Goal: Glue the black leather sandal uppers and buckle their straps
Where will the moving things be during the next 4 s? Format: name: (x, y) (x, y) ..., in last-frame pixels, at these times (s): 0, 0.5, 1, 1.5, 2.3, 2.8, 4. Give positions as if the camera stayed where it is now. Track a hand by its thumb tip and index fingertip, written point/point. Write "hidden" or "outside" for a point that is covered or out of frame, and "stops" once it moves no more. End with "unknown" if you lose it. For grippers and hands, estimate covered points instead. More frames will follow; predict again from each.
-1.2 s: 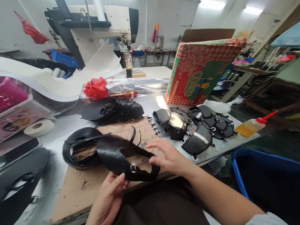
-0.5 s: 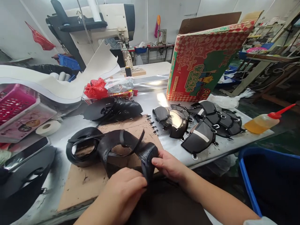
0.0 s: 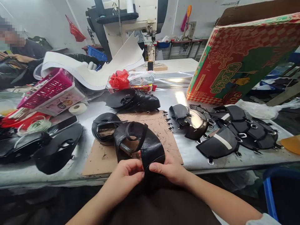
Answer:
black leather sandal upper: (138, 149) (144, 143) (157, 149) (153, 150) (153, 150) (151, 144) (142, 150)
small metal buckle: hidden hidden hidden hidden hidden (141, 147) (142, 163)
left hand: (148, 174)/(147, 177) (154, 160)/(149, 165) (151, 152)/(151, 160) (172, 123)/(169, 123) (179, 132)/(176, 129) (139, 142)/(139, 142) (143, 158)/(133, 156)
right hand: (150, 168)/(145, 157) (153, 168)/(150, 145) (162, 169)/(151, 155) (154, 155)/(147, 154) (156, 154)/(150, 152) (156, 150)/(151, 147) (146, 167)/(142, 153)

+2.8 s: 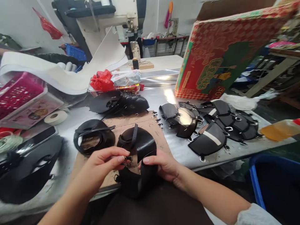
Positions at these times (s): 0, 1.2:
black leather sandal upper: (138, 156) (128, 165)
small metal buckle: (127, 161) (129, 180)
left hand: (124, 156)/(125, 155) (131, 173)/(119, 173)
right hand: (143, 163)/(139, 159) (133, 187)/(130, 167)

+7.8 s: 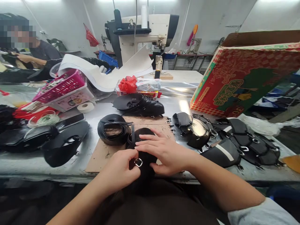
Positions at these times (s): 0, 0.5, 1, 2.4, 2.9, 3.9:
black leather sandal upper: (143, 153) (132, 162) (128, 165) (134, 163) stops
small metal buckle: (138, 162) (130, 169) (133, 168) (135, 170) (138, 176) (139, 178)
left hand: (134, 167)/(135, 168) (122, 177)/(123, 178) (125, 177)/(126, 180) (130, 174)/(131, 175) (128, 186)/(133, 183) (137, 193)/(134, 194)
right hand: (154, 164)/(137, 152) (133, 174)/(137, 169) (136, 168)/(135, 170) (133, 175)/(136, 177) (138, 183)/(137, 181) (140, 193)/(138, 180)

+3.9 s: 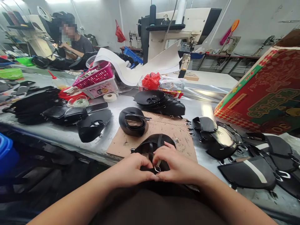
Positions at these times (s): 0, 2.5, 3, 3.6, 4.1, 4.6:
smartphone: (97, 107) (102, 95) (138, 132) (141, 136) (140, 136) (139, 138)
left hand: (155, 179)/(151, 180) (104, 94)/(96, 82) (119, 111)/(132, 111) (124, 118)/(133, 117) (128, 119)/(132, 119) (126, 121)/(129, 123)

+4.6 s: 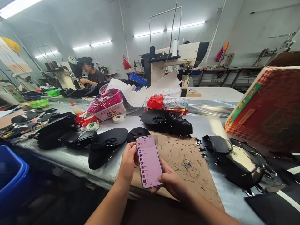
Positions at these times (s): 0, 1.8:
right hand: (160, 183)/(148, 156) (167, 162)/(161, 158)

